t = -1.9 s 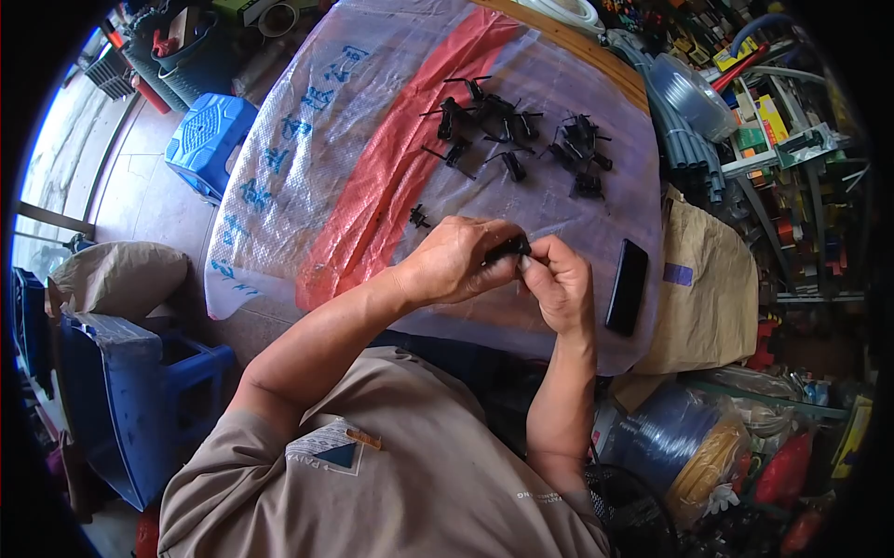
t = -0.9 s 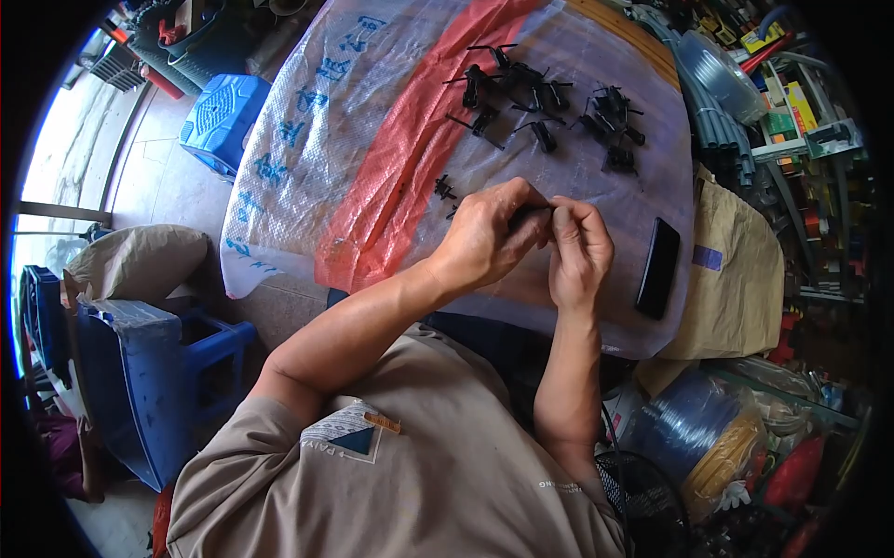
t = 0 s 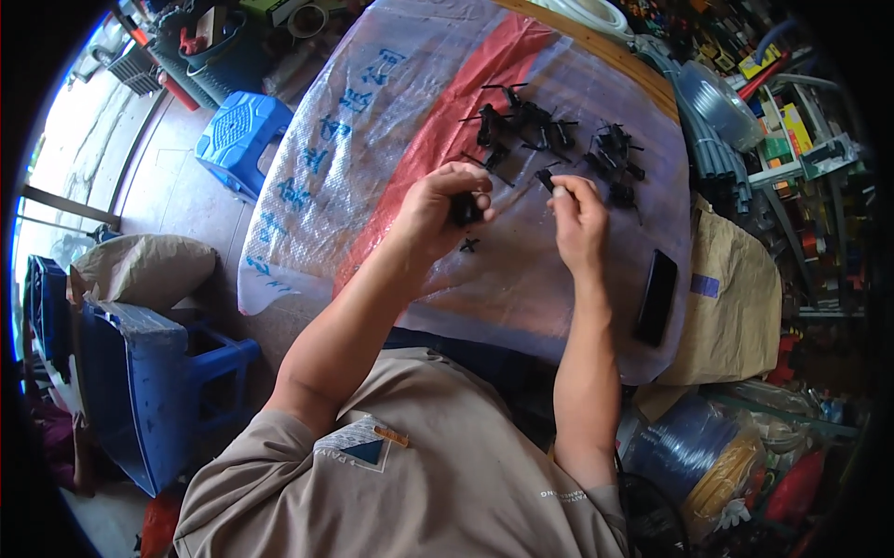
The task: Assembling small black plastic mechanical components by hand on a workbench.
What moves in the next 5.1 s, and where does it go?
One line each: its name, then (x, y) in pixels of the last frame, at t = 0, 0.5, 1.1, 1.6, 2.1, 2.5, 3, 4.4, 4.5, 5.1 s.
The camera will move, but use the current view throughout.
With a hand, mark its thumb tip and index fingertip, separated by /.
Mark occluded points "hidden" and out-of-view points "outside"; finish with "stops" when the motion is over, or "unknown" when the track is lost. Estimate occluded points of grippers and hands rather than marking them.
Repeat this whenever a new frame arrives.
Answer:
handful of black plastic parts: (465, 209) hidden hidden hidden hidden hidden (494, 230) hidden hidden hidden
black plastic part with pins: (546, 180) (561, 225) (559, 241) (552, 253) (556, 256) (564, 254) hidden hidden hidden hidden
black plastic part with pins: (622, 197) (622, 197) (622, 197) (622, 197) (622, 197) (622, 197) (625, 197) (552, 243) (550, 243) (544, 245)
left hand: (480, 169)/(483, 175) (553, 231)/(551, 223) (545, 239)/(542, 236) (546, 271)/(550, 247) (544, 271)/(554, 246) (552, 268)/(559, 246) (501, 184)/(520, 202) (536, 238)/(539, 233) (534, 246)/(540, 233) (533, 243)/(535, 242)
right hand: (559, 193)/(557, 184) (575, 231)/(566, 218) (564, 249)/(559, 231) (561, 257)/(555, 263) (561, 267)/(556, 267) (567, 269)/(566, 268) (627, 203)/(637, 173) (555, 252)/(550, 222) (562, 251)/(556, 227) (555, 260)/(550, 238)

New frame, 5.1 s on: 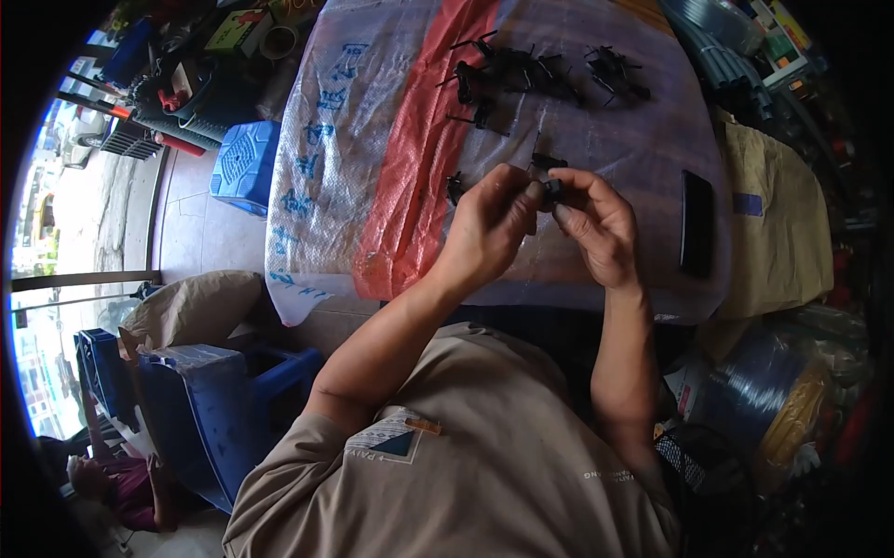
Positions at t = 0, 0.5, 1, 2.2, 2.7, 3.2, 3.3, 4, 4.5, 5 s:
handful of black plastic parts: hidden hidden (493, 198) hidden hidden hidden (493, 185) hidden hidden (535, 230)
black plastic part with pins: (550, 190) (546, 215) hidden hidden hidden hidden hidden hidden hidden hidden
black plastic part with pins: (548, 162) (548, 162) (554, 162) (562, 186) (570, 190) (519, 169) hidden hidden hidden hidden
black plastic part with pins: (566, 91) (566, 91) (566, 91) (566, 91) (566, 91) (566, 91) (566, 91) (569, 155) (568, 174) (572, 186)
left hand: (538, 191)/(541, 189) (540, 237)/(553, 200) (499, 176)/(508, 169) (555, 195)/(554, 187) (553, 198)/(557, 193) (523, 179)/(528, 165) (498, 155)/(512, 146) (568, 170)/(557, 153) (563, 186)/(561, 181) (560, 191)/(566, 181)
right hand: (568, 203)/(558, 181) (561, 227)/(551, 226) (551, 183)/(551, 159) (575, 193)/(566, 180) (571, 205)/(562, 202) (539, 177)/(535, 175) (551, 128)/(557, 113) (594, 157)/(583, 144) (582, 183)/(571, 168) (582, 198)/(573, 193)

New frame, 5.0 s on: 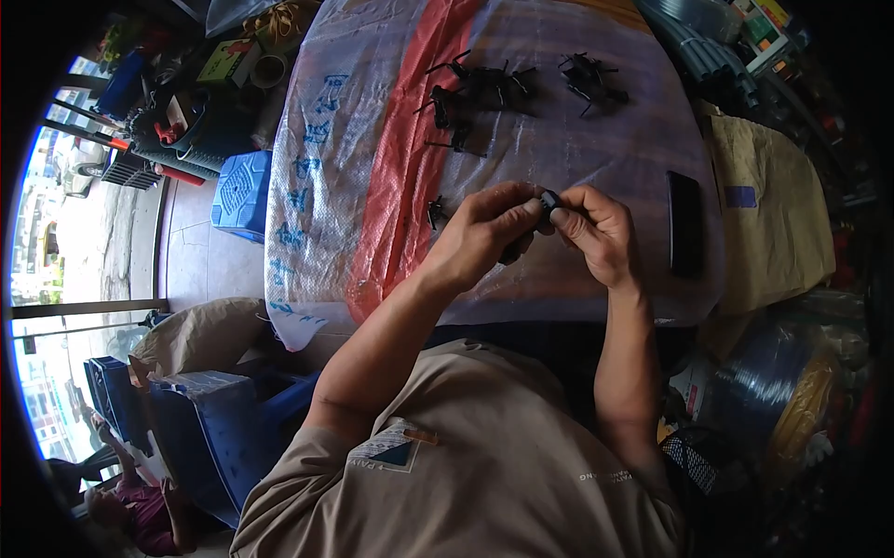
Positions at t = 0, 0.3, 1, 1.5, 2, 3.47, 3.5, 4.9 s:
handful of black plastic parts: (514, 248) (490, 231) (434, 195) hidden hidden (316, 152) (278, 144) hidden
black plastic part with pins: (458, 138) (458, 138) (458, 138) (494, 151) (534, 181) hidden hidden hidden
left hand: (535, 208)/(543, 198) (528, 227)/(537, 194) (425, 153)/(444, 154) (493, 173)/(490, 155) (533, 189)/(532, 177) (320, 159)/(327, 127) (279, 151)/(285, 123) (536, 193)/(531, 175)
right hand: (559, 213)/(550, 208) (548, 218)/(542, 221) (479, 155)/(484, 145) (519, 160)/(518, 148) (554, 184)/(545, 174) (514, 224)/(511, 211) (525, 219)/(520, 208) (568, 182)/(551, 169)

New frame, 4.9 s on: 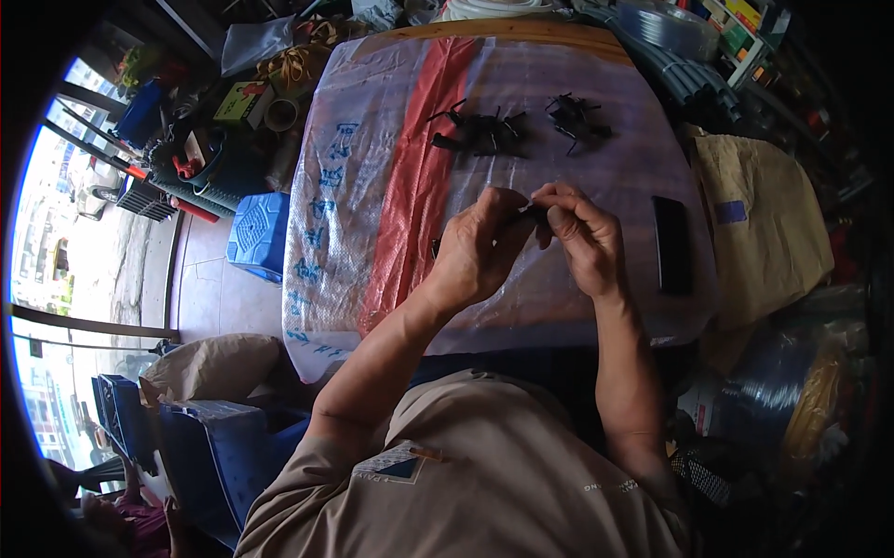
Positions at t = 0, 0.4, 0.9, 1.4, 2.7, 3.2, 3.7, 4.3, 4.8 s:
black plastic part with pins: (531, 213) (536, 225) (541, 247) (502, 245) hidden hidden hidden hidden hidden
black plastic part with pins: hidden hidden hidden hidden (519, 220) (523, 230) (528, 231) (535, 239) (517, 250)
left hand: (526, 226)/(521, 211) (527, 231)/(526, 228) (526, 241)/(537, 237) (506, 259)/(510, 239) (524, 235)/(521, 215) (524, 244)/(527, 224) (528, 247)/(526, 238) (513, 227)/(528, 235) (519, 266)/(521, 240)
right hand: (554, 214)/(539, 204) (550, 231)/(537, 218) (549, 251)/(542, 249) (518, 254)/(513, 255) (547, 221)/(532, 213) (545, 241)/(536, 226) (546, 238)/(536, 225) (547, 246)/(540, 239) (535, 258)/(529, 256)

